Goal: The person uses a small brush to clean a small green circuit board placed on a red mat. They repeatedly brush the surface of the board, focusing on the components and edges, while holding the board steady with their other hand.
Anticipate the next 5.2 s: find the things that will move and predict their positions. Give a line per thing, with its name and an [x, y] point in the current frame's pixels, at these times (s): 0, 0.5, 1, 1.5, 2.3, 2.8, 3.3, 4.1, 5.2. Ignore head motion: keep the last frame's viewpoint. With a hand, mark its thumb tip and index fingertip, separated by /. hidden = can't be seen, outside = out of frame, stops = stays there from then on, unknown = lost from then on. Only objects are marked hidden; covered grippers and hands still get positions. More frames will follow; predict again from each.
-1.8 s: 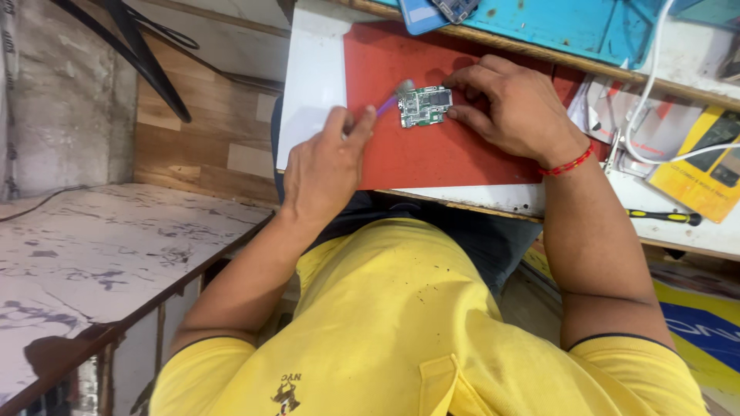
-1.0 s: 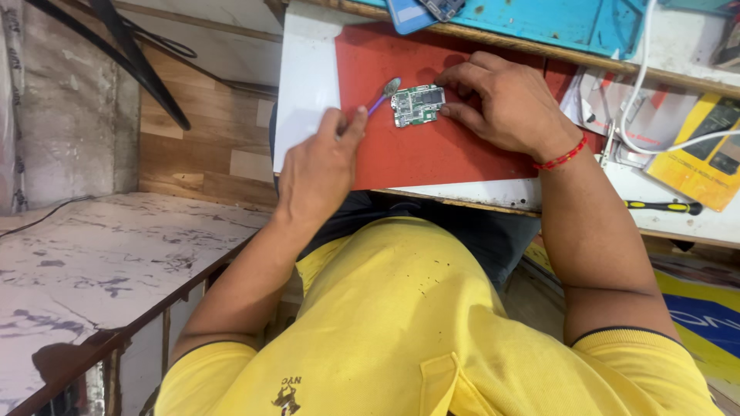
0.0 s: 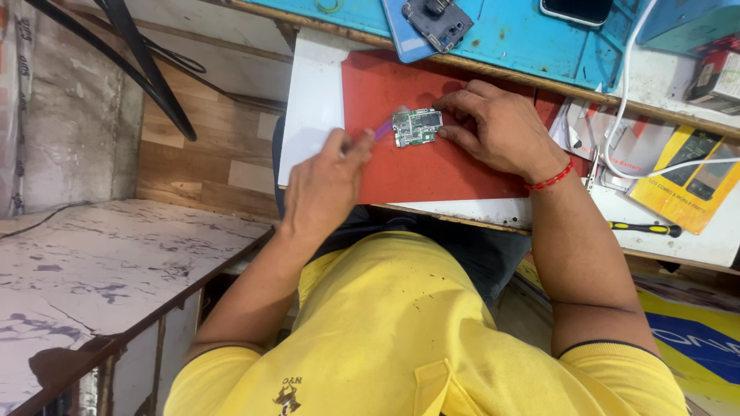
purple toothbrush: [382, 131] [387, 135] [402, 142] [391, 136] [378, 128] [376, 129] [380, 130] [392, 148] [394, 149]
left hand: [365, 162]/[374, 140] [361, 165]/[381, 137] [376, 169]/[392, 144] [365, 163]/[382, 137] [355, 159]/[370, 134] [353, 163]/[367, 137] [355, 166]/[372, 138] [356, 169]/[376, 138] [361, 169]/[379, 142]

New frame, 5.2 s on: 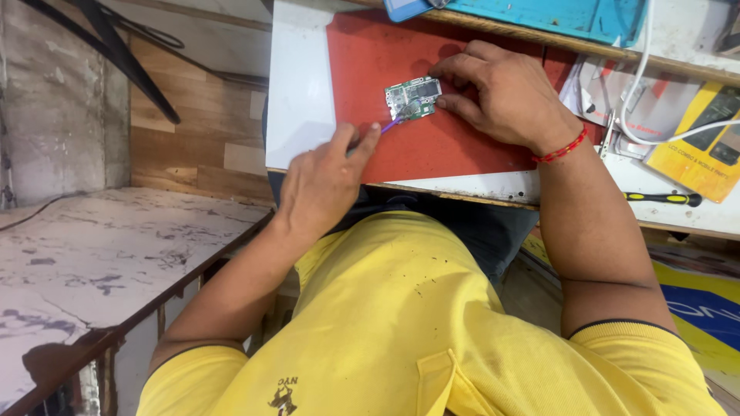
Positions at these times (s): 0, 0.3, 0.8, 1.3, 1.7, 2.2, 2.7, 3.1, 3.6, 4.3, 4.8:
purple toothbrush: [390, 126] [388, 124] [392, 139] [368, 119] [368, 107] [358, 103] [353, 98] [355, 87] [354, 90] [368, 106] [357, 100]
small green circuit board: [413, 98] [417, 103] [409, 106] [396, 92] [394, 91] [394, 91] [393, 93] [398, 86] [383, 76] [382, 81] [378, 83]
left hand: [355, 149]/[374, 119] [356, 149]/[373, 121] [364, 148]/[369, 131] [346, 145]/[350, 117] [358, 138]/[358, 118] [342, 136]/[350, 106] [342, 132]/[348, 105] [342, 126]/[353, 104] [334, 121]/[344, 98] [338, 135]/[347, 104] [333, 126]/[343, 98]
right hand: [443, 105]/[437, 72] [445, 106]/[441, 75] [432, 112]/[428, 83] [422, 100]/[414, 67] [421, 99]/[410, 68] [420, 97]/[409, 68] [417, 98]/[403, 69] [424, 87]/[417, 61] [401, 90]/[408, 62] [409, 94]/[407, 67] [406, 94]/[401, 67]

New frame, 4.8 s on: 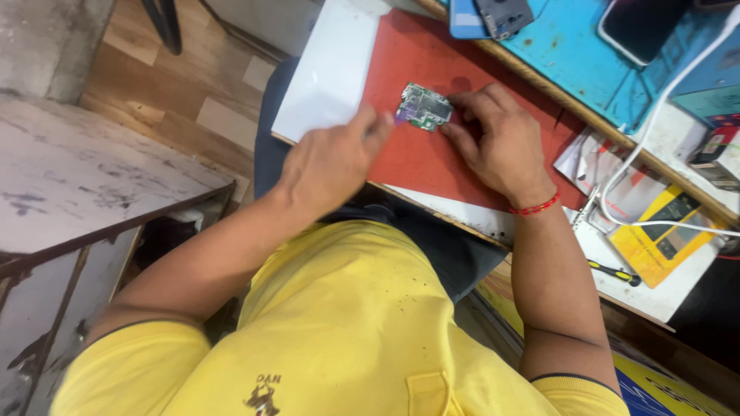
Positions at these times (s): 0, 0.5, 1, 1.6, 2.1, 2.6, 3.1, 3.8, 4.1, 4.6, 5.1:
purple toothbrush: [400, 117] [392, 119] [392, 113] [417, 131] [422, 134] [392, 108] [386, 92] [392, 110] [397, 122] [391, 118] [390, 104]
left hand: [367, 134]/[386, 110] [361, 132]/[383, 112] [355, 137]/[378, 112] [384, 145]/[398, 128] [386, 146]/[410, 127] [369, 136]/[385, 119] [355, 129]/[374, 109] [361, 141]/[384, 121] [369, 142]/[386, 128] [359, 141]/[381, 125] [365, 128]/[379, 112]
right hand: [447, 128]/[453, 102] [446, 129]/[453, 103] [448, 131]/[454, 103] [444, 128]/[448, 99] [444, 136]/[468, 70] [447, 131]/[451, 100] stops

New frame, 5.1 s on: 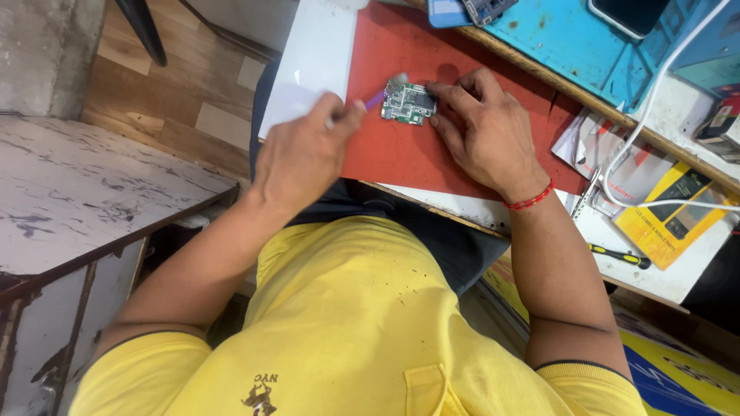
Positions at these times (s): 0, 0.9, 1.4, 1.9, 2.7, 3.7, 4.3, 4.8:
purple toothbrush: [373, 101] [395, 124] [398, 126] [373, 113] [379, 125] [371, 112] [375, 123] [374, 111]
small green circuit board: [408, 102] [402, 102] [406, 104] [404, 105] [402, 107] [408, 120] [409, 111] [404, 111]
left hand: [351, 127]/[364, 109] [358, 150]/[379, 130] [364, 139]/[385, 119] [349, 139]/[364, 121] [339, 140]/[365, 121] [349, 146]/[362, 128] [355, 141]/[371, 121] [348, 142]/[364, 122]
right hand: [435, 121]/[432, 90] [431, 117]/[459, 54] [432, 121]/[434, 87] [433, 124]/[433, 92] [430, 123]/[430, 92] [432, 137]/[432, 108] [434, 129]/[437, 96] [437, 121]/[432, 98]

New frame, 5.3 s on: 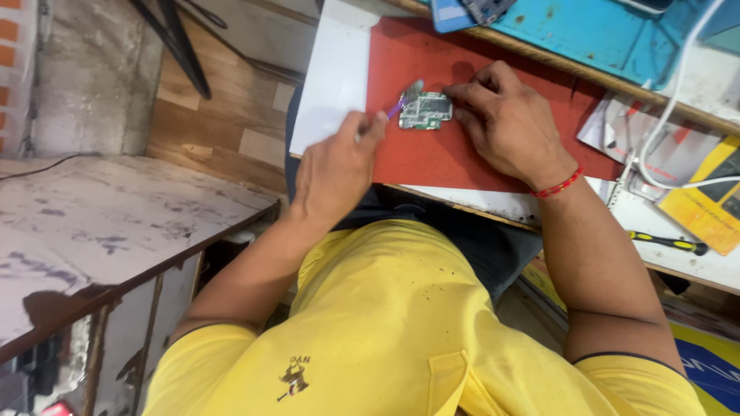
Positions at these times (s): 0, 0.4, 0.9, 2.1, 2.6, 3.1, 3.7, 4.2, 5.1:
purple toothbrush: [394, 110] [393, 113] [438, 142] [467, 108] [460, 107] [463, 110] [456, 117] [459, 116] [429, 121]
small green circuit board: [425, 110] [425, 108] [431, 115] [440, 114] [440, 118] [443, 114] [445, 111] stops
left hand: [373, 139]/[386, 117] [363, 150]/[385, 125] [410, 158]/[430, 155] [434, 145]/[416, 101] [429, 145]/[414, 112] [431, 142]/[414, 112] [427, 140]/[410, 111] [426, 140]/[411, 109] [420, 137]/[409, 96]
right hand: [458, 114]/[451, 93] [457, 112]/[449, 91] [432, 169]/[421, 145] [491, 160]/[466, 114] [479, 163]/[464, 110] [479, 169]/[460, 123] [476, 164]/[461, 115] [481, 161]/[465, 113] [467, 153]/[445, 114]

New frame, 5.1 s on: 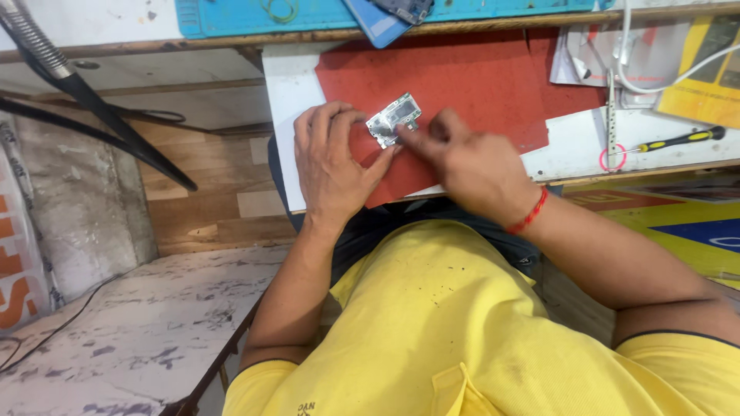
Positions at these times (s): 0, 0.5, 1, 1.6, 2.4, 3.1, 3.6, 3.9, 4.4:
purple toothbrush: [393, 131] [388, 123] [392, 125] [387, 137] [409, 120] [379, 125] [383, 123] [395, 121] [402, 128]
left hand: [391, 150]/[362, 118] [389, 150]/[361, 115] [392, 150]/[351, 106] [386, 153]/[350, 132] [382, 147]/[351, 122] [383, 143]/[352, 117] [390, 142]/[353, 115] [396, 148]/[356, 117] [396, 150]/[362, 125]
right hand: [444, 145]/[406, 117] [434, 146]/[395, 116] [446, 151]/[403, 122] [442, 157]/[398, 129] [456, 146]/[413, 108] [431, 135]/[386, 114] [436, 131]/[393, 114] [442, 138]/[396, 116] [456, 146]/[412, 119]

